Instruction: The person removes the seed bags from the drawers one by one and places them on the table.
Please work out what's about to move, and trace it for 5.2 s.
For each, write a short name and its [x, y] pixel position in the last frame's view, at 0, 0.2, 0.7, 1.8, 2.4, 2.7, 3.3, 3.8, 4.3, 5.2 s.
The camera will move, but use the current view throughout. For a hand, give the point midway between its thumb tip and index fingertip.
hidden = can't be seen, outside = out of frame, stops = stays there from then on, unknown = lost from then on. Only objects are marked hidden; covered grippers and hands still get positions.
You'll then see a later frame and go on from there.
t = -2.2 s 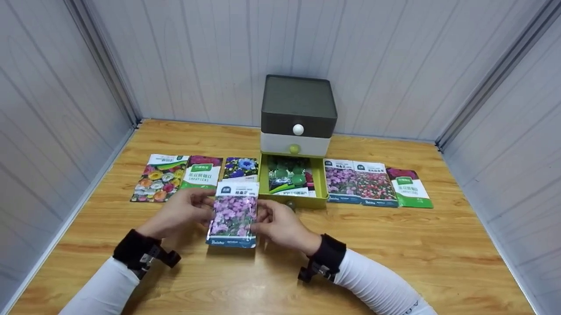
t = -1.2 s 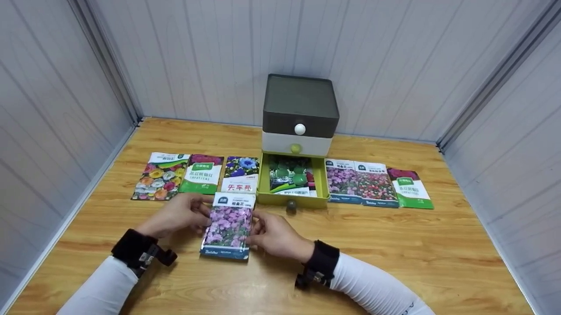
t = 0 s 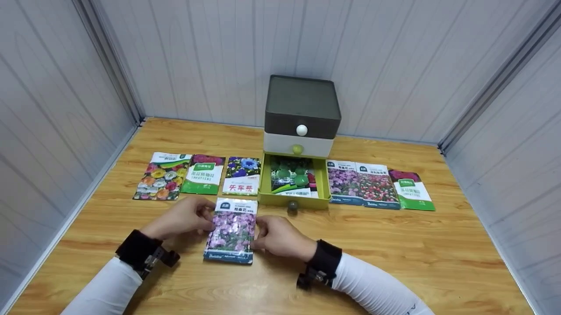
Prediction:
left hand: [213, 216] [213, 214] [214, 201] [275, 168] [279, 177] [280, 182] [282, 183] [281, 180] [273, 173] [272, 169]
right hand: [249, 232] [252, 239] [263, 208] [300, 175] [303, 175] [304, 181] [305, 181] [306, 180] [311, 174] [306, 173]

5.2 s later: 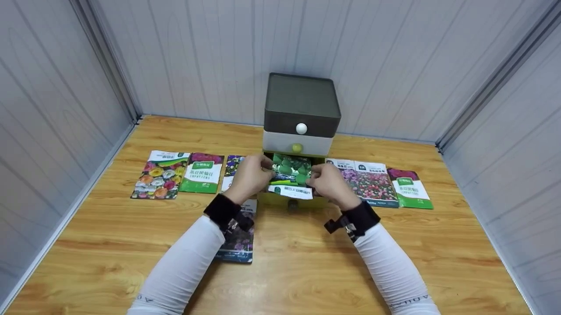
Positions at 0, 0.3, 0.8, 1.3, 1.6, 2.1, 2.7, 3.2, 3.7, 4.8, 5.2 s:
green leafy seed packet: [291, 176] [291, 178] [290, 184] [284, 191] [283, 196] [282, 210] [279, 221] [276, 231] [274, 238] stops
left hand: [271, 168] [270, 172] [268, 177] [260, 180] [258, 184] [258, 197] [256, 211] [253, 223] stops
right hand: [305, 172] [306, 174] [305, 180] [300, 186] [299, 192] [299, 205] [295, 215] [292, 226] [291, 235] [295, 243] [296, 238]

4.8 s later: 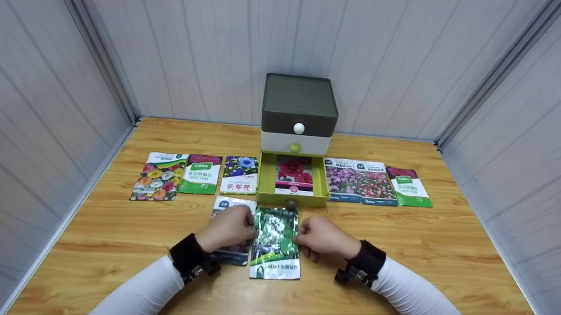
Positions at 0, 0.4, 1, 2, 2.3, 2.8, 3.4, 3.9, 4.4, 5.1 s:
left hand: [249, 231] [252, 227] [259, 215] [279, 169] [280, 172] [280, 179] [279, 183] [280, 182] [275, 172] [275, 171]
right hand: [294, 243] [295, 237] [299, 221] [306, 172] [306, 173] [304, 179] [301, 179] [302, 175] [305, 171] [309, 167]

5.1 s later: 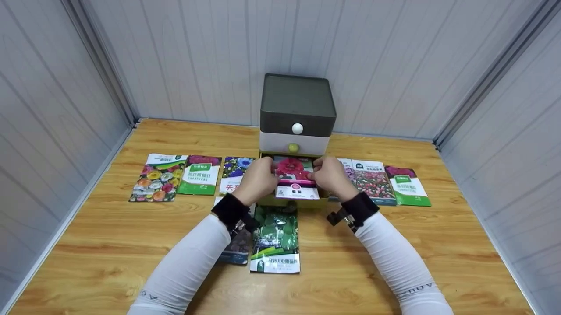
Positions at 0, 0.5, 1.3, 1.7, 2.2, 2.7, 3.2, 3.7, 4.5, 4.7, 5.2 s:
pink hollyhock seed packet: [295, 178] [298, 185] [312, 201] [319, 213] [327, 224] [329, 234] [328, 240] [326, 242] [327, 249] stops
left hand: [274, 171] [276, 179] [288, 190] [295, 200] [304, 213] [306, 223] [304, 229] [305, 237] [275, 184] [264, 166] [260, 131]
right hand: [308, 167] [312, 174] [327, 190] [332, 198] [340, 207] [343, 215] [341, 221] [339, 221] [328, 212] [315, 208] [294, 207]

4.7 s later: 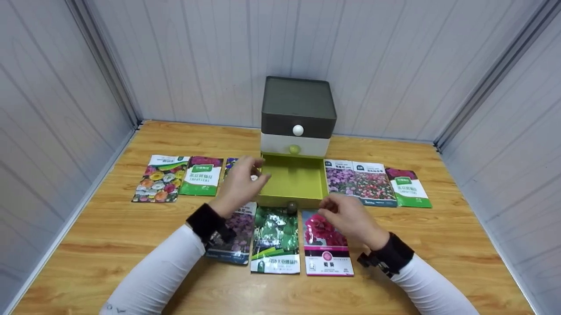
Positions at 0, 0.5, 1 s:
left hand: [265, 167] [261, 133] [262, 119]
right hand: [316, 209] [295, 208] [292, 204]

